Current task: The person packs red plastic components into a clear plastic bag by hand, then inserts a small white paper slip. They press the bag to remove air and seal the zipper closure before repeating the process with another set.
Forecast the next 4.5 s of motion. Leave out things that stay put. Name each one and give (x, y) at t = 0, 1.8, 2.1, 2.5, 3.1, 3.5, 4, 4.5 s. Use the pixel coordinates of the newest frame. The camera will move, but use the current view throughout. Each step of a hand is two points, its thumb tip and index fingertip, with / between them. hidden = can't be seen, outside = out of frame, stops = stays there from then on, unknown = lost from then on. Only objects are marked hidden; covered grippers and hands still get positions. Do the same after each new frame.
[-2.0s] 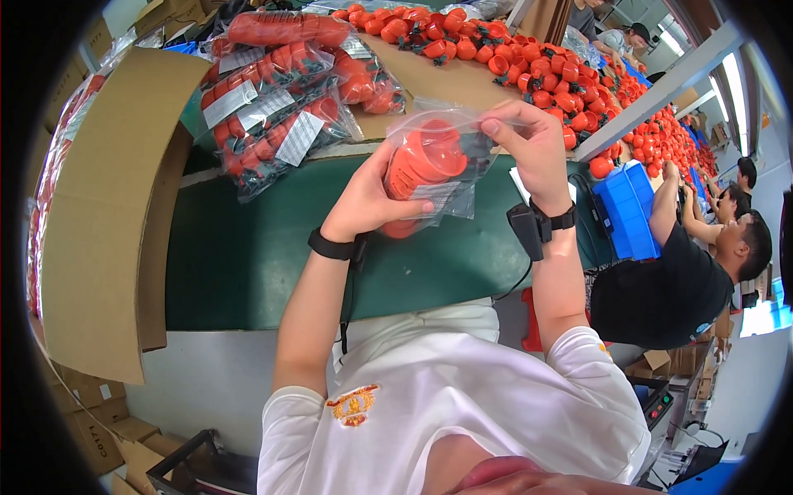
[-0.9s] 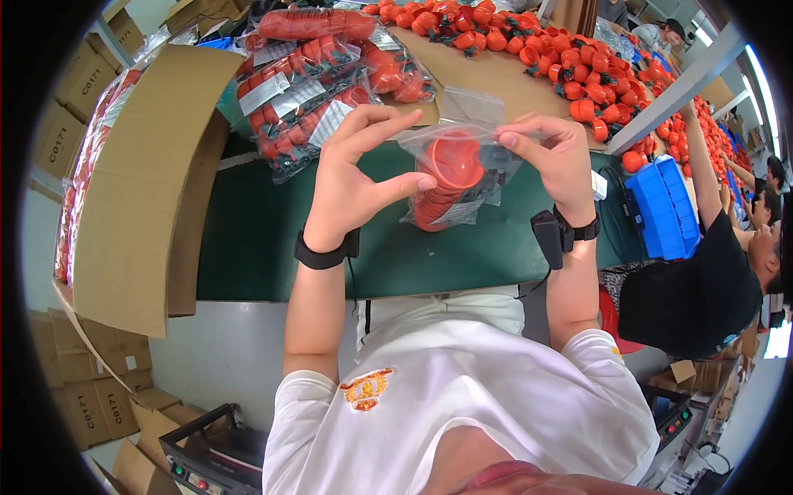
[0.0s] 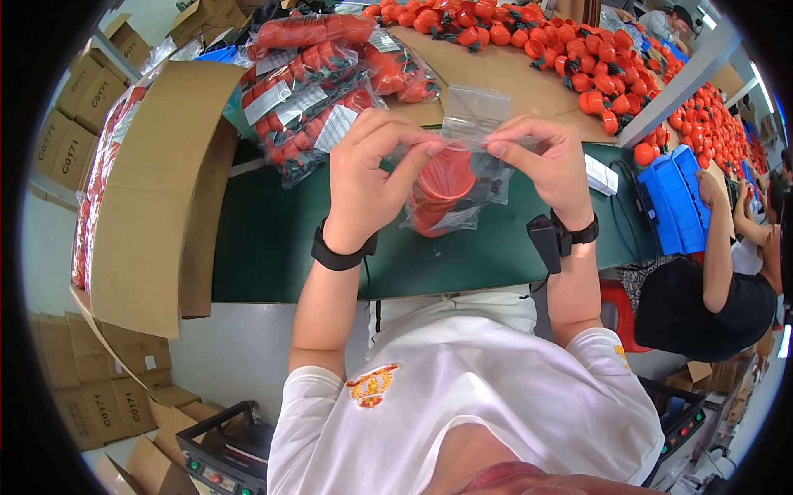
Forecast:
clear zip bag filled with stacked red cups: (449, 183) (458, 186) (453, 182) (442, 160) (434, 163) (439, 167) stops
left hand: (432, 153)/(431, 133) (405, 148)/(406, 138) (394, 138)/(390, 134) (451, 182)/(424, 114) (435, 139)/(418, 116) (446, 153)/(426, 119) (455, 171)/(423, 128) (462, 170)/(423, 106)
right hand: (494, 148)/(489, 140) (502, 149)/(499, 143) (522, 141)/(518, 139) (499, 106)/(492, 110) (451, 134)/(458, 111) (454, 130)/(463, 110) (483, 130)/(473, 102) (458, 122)/(451, 115)

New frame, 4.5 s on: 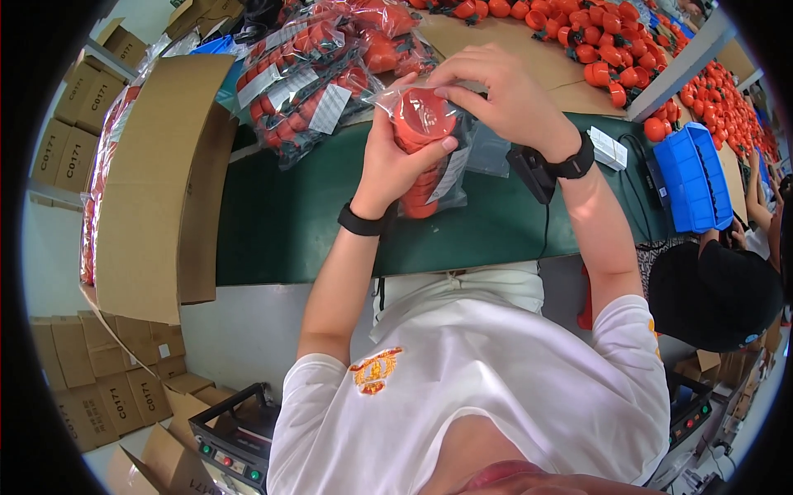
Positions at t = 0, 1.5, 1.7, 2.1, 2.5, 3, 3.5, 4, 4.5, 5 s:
clear zip bag filled with stacked red cups: (426, 144) (413, 136) (413, 137) (416, 133) (402, 127) (387, 125) (369, 120) (377, 120) (392, 126) (398, 127)
left hand: (454, 142)/(410, 78) (391, 98)/(393, 89) (385, 95)/(392, 88) (388, 94)/(393, 87) (349, 93)/(375, 85) (339, 97)/(350, 84) (316, 101)/(340, 87) (334, 96)/(348, 87) (367, 97)/(365, 87) (379, 99)/(372, 87)
right hand: (445, 92)/(438, 85) (490, 83)/(461, 93) (492, 101)/(463, 107) (503, 109)/(466, 108) (457, 187)/(452, 121) (461, 209)/(458, 123) (459, 191)/(464, 124) (461, 190)/(468, 121) (459, 197)/(466, 130) (457, 198)/(466, 129)

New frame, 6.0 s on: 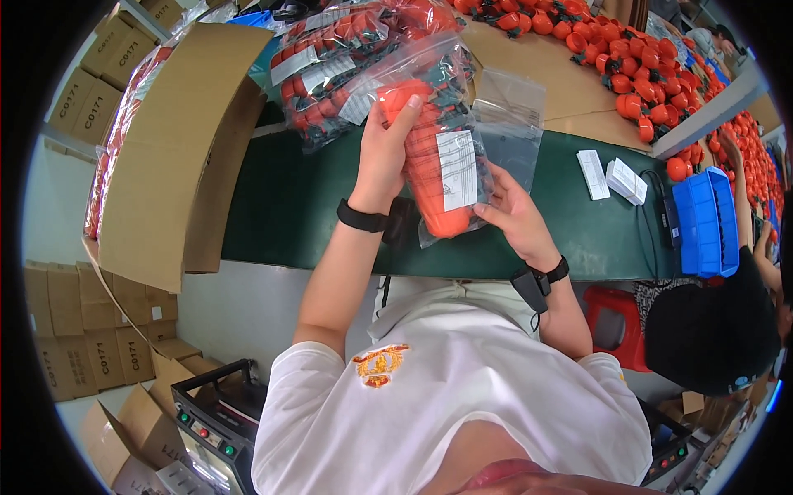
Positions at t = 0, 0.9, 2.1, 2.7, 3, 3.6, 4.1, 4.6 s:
clear zip bag filled with stacked red cups: (429, 142) (502, 165) (406, 12) stops
clear zip bag: (504, 148) hidden (496, 150) (500, 149) (502, 145) (509, 143) (509, 118) (459, 74)
left hand: (414, 99)/(412, 93) (414, 167)/(400, 124) (421, 191)/(420, 168) (476, 171)/(484, 159) (480, 164)/(484, 158) (484, 136)/(474, 134) (478, 105)/(467, 110) (443, 91)/(433, 74)
right hand: (477, 207)/(478, 160) (513, 193)/(514, 167) (535, 146)/(539, 131) (517, 162)/(513, 148) (517, 156)/(515, 146) (527, 159)/(536, 145) (513, 167)/(510, 156) (516, 143)/(499, 153)

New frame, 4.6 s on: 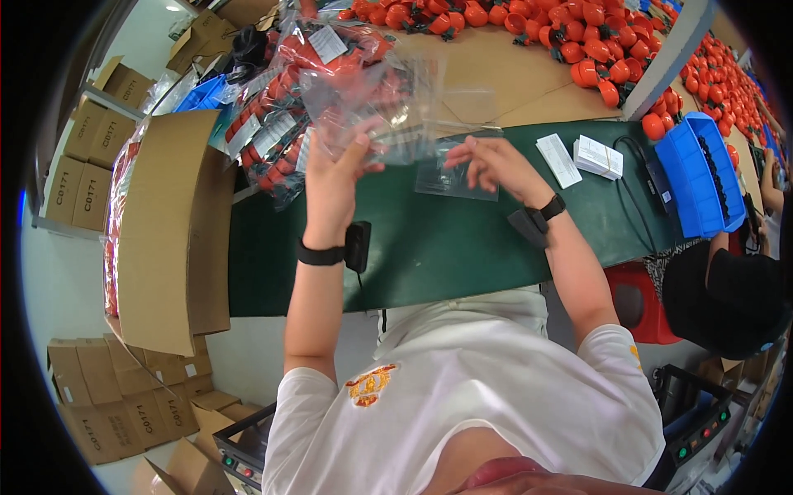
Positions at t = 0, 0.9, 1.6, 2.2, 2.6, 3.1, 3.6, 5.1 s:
clear zip bag: (372, 111) (409, 208) (426, 206) (412, 205) (418, 217) (420, 198) (434, 203) (405, 244)
left hand: (362, 133)/(352, 117) (341, 235)/(388, 168) (352, 176)/(316, 162) (409, 208)/(419, 229) (415, 227)/(434, 243) (393, 221)/(380, 225) (388, 217)/(375, 227) (379, 229)/(390, 225)
right hand: (461, 154)/(452, 166) (443, 209)/(444, 200) (455, 173)/(461, 175) (416, 226)/(436, 224) (427, 232)/(434, 252) (466, 193)/(492, 198) (486, 179)/(510, 182) (474, 151)/(501, 143)

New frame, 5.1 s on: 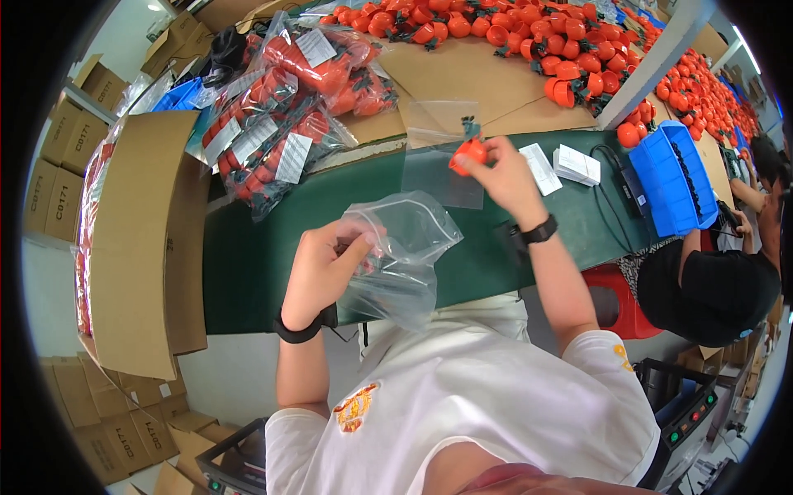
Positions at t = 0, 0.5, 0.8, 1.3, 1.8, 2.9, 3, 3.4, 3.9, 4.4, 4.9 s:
clear zip bag: (396, 254) (376, 268) (388, 268) (393, 268) (383, 269) (410, 269) (410, 268) (428, 239) (436, 227) (438, 234) (437, 239)
red plastic cup with dark valve: (468, 156) (508, 191) (501, 182) (495, 189) (477, 187) (418, 240) (420, 236) (407, 214) (415, 216) (412, 220) (412, 224)
left hand: (370, 238)/(380, 234) (349, 248)/(359, 244) (361, 245)/(371, 243) (365, 244)/(375, 240) (359, 245)/(368, 242) (408, 260)/(406, 219) (411, 263)/(407, 218) (430, 240)/(415, 193) (430, 228)/(415, 190) (432, 234)/(420, 194) (456, 241)/(428, 188)
right hand: (460, 160)/(485, 152) (510, 189)/(518, 149) (520, 191)/(508, 167) (498, 208)/(494, 190) (479, 213)/(503, 202) (456, 223)/(451, 198) (457, 218)/(455, 195) (454, 200)/(458, 188) (457, 208)/(450, 198) (454, 202)/(454, 192) (453, 262)/(447, 245)

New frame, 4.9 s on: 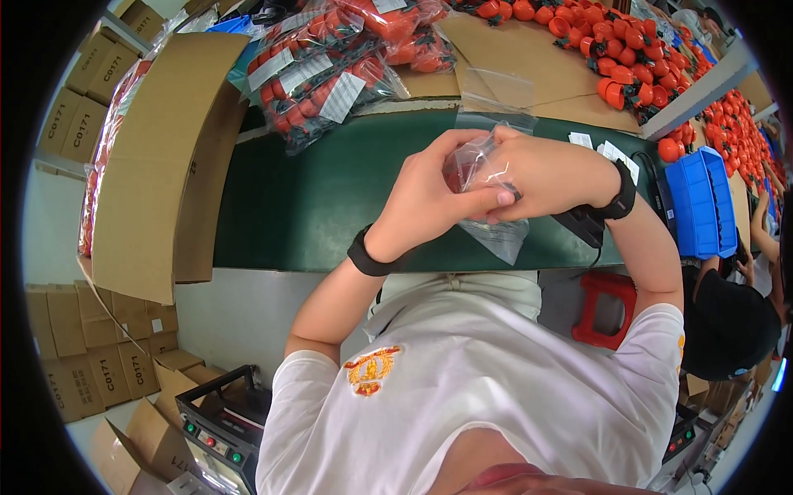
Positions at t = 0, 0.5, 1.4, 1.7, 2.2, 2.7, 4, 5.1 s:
clear zip bag: (486, 196) (490, 184) (495, 178) (493, 171) (456, 158) (409, 158) (441, 184) (468, 176)
red plastic cup with dark valve: (463, 176) (471, 172) (471, 168) (473, 173) (421, 171) (378, 175) (414, 189) (439, 181)
red plastic cup with dark valve: hidden hidden hidden hidden (617, 91) (547, 93) (461, 175) (452, 168)
left hand: (506, 199)/(483, 146) (493, 215)/(476, 145) (502, 190)/(474, 157) (507, 201)/(479, 152) (453, 187)/(430, 153) (407, 187)/(383, 158) (441, 210)/(417, 159) (480, 206)/(450, 151)
right hand: (497, 222)/(493, 204) (526, 210)/(481, 184) (512, 187)/(508, 174) (516, 210)/(515, 195) (599, 76)/(591, 69) (549, 102)/(556, 104) (503, 166)/(502, 148) (485, 199)/(462, 187)

